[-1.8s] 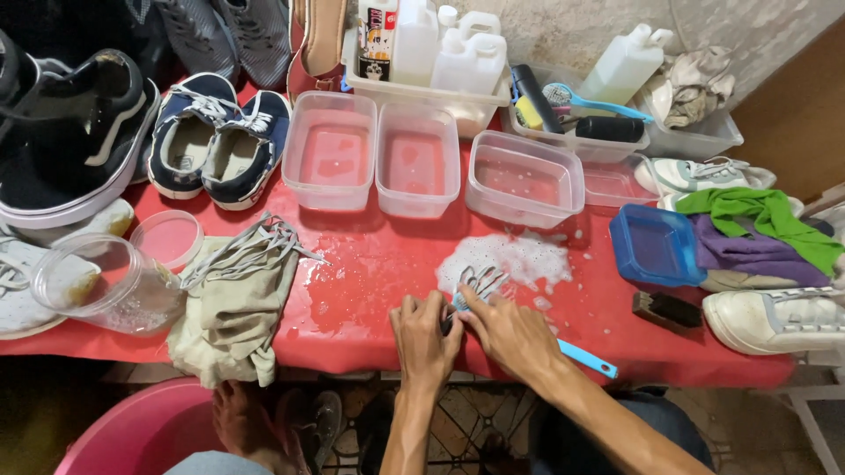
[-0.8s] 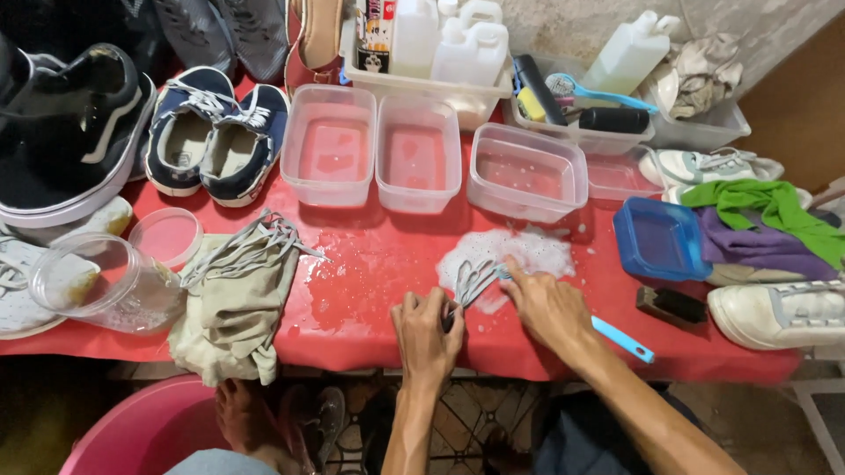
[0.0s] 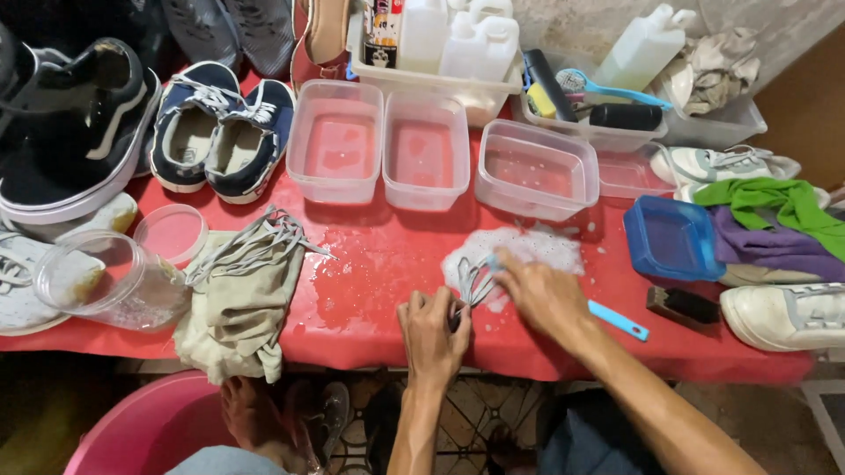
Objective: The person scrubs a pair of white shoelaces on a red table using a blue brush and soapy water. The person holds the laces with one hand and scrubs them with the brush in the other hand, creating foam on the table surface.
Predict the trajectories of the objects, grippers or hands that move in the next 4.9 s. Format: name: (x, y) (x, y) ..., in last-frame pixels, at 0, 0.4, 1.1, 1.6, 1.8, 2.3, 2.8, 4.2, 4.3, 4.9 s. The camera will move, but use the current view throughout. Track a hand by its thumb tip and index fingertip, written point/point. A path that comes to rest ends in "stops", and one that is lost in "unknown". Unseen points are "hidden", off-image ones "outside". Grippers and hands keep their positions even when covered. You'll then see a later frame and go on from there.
blue long-handled scrub brush: (591, 307) (602, 305) (589, 333) (606, 311) (590, 315) (571, 325) (596, 313) (596, 302) (578, 327) (583, 321)
right hand: (490, 286)/(490, 257) (505, 275)/(506, 247) (489, 311)/(478, 274) (510, 278)/(509, 247) (490, 286)/(490, 258) (470, 307)/(463, 278) (492, 284)/(492, 254) (502, 269)/(501, 240) (478, 297)/(476, 264) (483, 291)/(484, 261)

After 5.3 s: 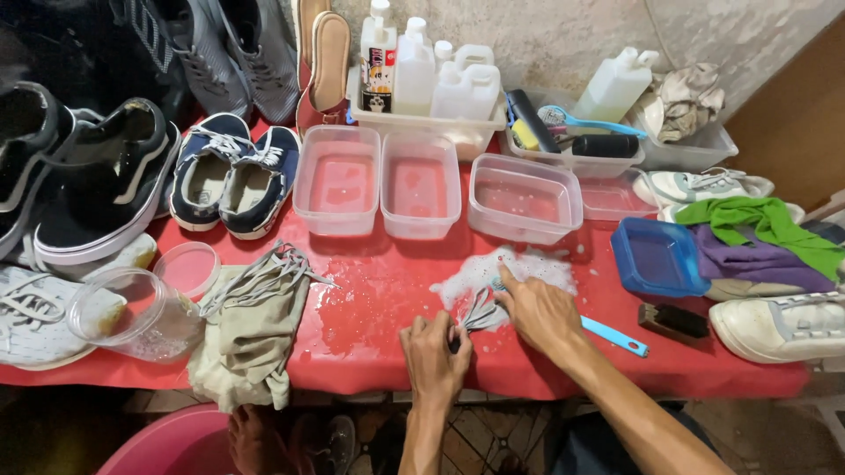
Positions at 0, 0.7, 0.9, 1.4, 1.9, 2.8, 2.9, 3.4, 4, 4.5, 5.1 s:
blue long-handled scrub brush: (586, 323) (572, 358) (595, 343) (593, 340) (574, 355) (588, 360) (604, 345) (577, 341) (575, 337) (575, 347) (572, 349)
right hand: (495, 296)/(501, 261) (472, 335)/(469, 300) (504, 300)/(508, 273) (504, 298)/(511, 271) (473, 327)/(470, 294) (494, 322)/(497, 290) (516, 302)/(525, 273) (479, 320)/(477, 288) (476, 324)/(468, 286) (474, 326)/(473, 290) (473, 332)/(465, 296)

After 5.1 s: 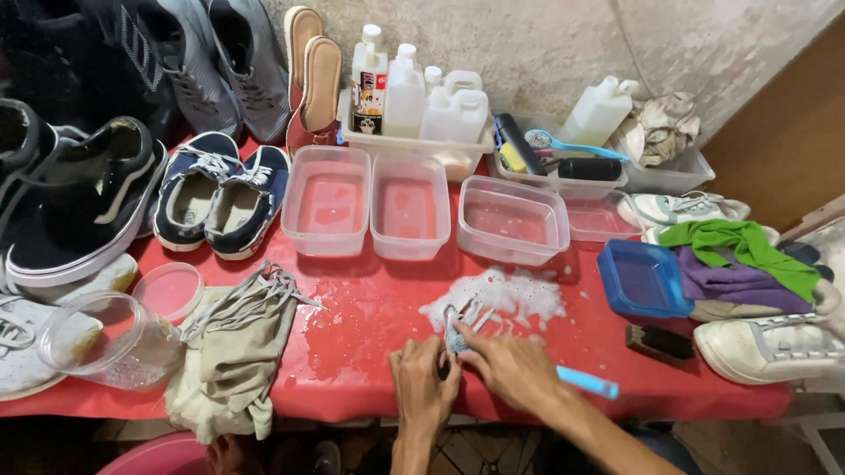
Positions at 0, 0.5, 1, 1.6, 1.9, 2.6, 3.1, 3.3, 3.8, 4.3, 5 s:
blue long-handled scrub brush: (561, 373) (583, 350) (571, 357) (551, 368) (552, 368) (558, 375) (550, 365) (565, 346) (564, 362) (558, 357) (563, 381)
right hand: (461, 356)/(454, 319) (493, 318)/(496, 289) (480, 327)/(483, 297) (455, 348)/(449, 319) (458, 348)/(453, 316) (463, 343)/(465, 315) (457, 338)/(458, 308) (474, 318)/(474, 294) (471, 326)/(472, 299) (459, 336)/(458, 311) (465, 353)/(462, 319)

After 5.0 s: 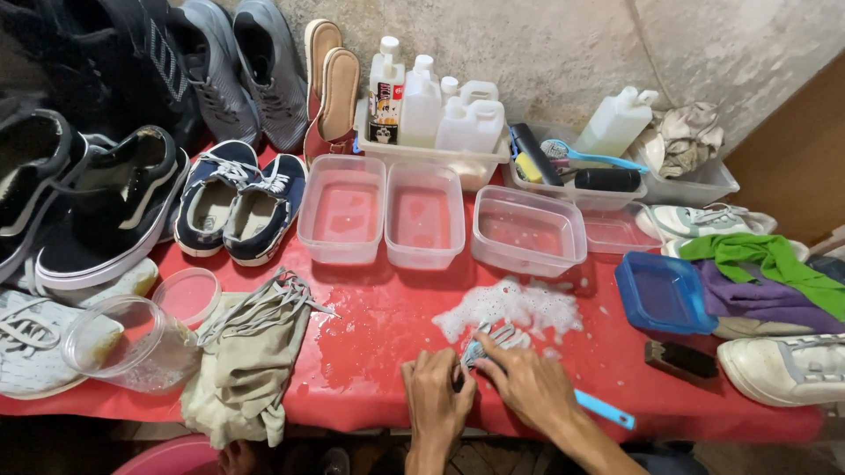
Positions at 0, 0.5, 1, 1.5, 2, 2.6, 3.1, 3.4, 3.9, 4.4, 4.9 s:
blue long-handled scrub brush: (578, 397) (594, 374) (588, 380) (601, 352) (596, 371) (588, 379) (577, 392) (574, 377) (582, 341) (572, 377) (595, 372)
left hand: (468, 375)/(458, 379) (465, 376)/(456, 382) (462, 377)/(455, 381) (462, 378)/(458, 381) (463, 379)/(456, 382) (464, 378)/(459, 379) (467, 376)/(458, 381) (467, 374)/(457, 378) (462, 378)/(455, 383) (465, 374)/(457, 378) (462, 349)/(457, 335)
right hand: (477, 365)/(475, 330) (494, 336)/(499, 307) (490, 342)/(491, 315) (500, 324)/(501, 298) (500, 336)/(502, 306) (490, 346)/(491, 313) (475, 372)/(469, 335) (470, 359)/(466, 322) (487, 327)/(486, 299) (510, 338)/(516, 299) (539, 345)/(537, 315)

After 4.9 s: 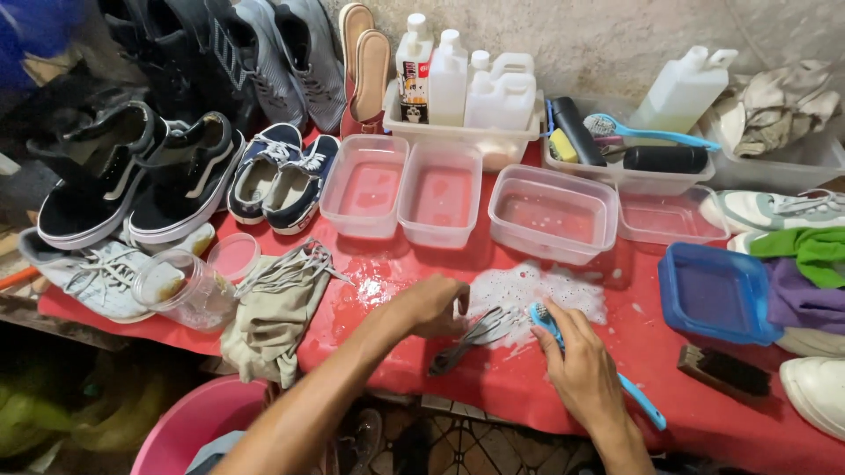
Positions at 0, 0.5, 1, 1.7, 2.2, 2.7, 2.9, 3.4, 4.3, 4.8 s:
blue long-handled scrub brush: (597, 365) (570, 364) (553, 372) (561, 354) (547, 369) (574, 352) (554, 365) (562, 328) (576, 301) (555, 308)
left hand: (463, 326)/(462, 312) (455, 360)/(444, 355) (459, 350)/(454, 335) stops
right hand: (537, 330)/(544, 300) (484, 343)/(488, 320) (472, 348)/(480, 338) (483, 313)/(494, 309) (466, 336)/(479, 331) (498, 305)/(509, 302) (473, 327)/(485, 321) (475, 312)/(485, 304) (496, 314)/(500, 302) (478, 324)/(481, 313)

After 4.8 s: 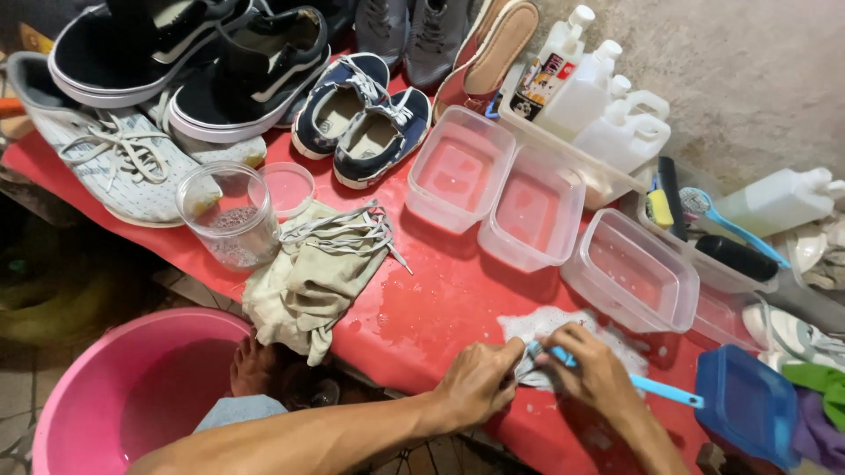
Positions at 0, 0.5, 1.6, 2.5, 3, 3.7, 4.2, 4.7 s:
blue long-handled scrub brush: (631, 379) (654, 415) (630, 454) (625, 414) (665, 412) (635, 401) (647, 400) (661, 392)
right hand: (536, 362)/(539, 351) (558, 360)/(567, 357) (548, 380)/(553, 373) (525, 373)/(528, 363) (572, 350)/(579, 344) (537, 358)/(535, 346) (553, 353)/(554, 344) (568, 340)/(569, 329)

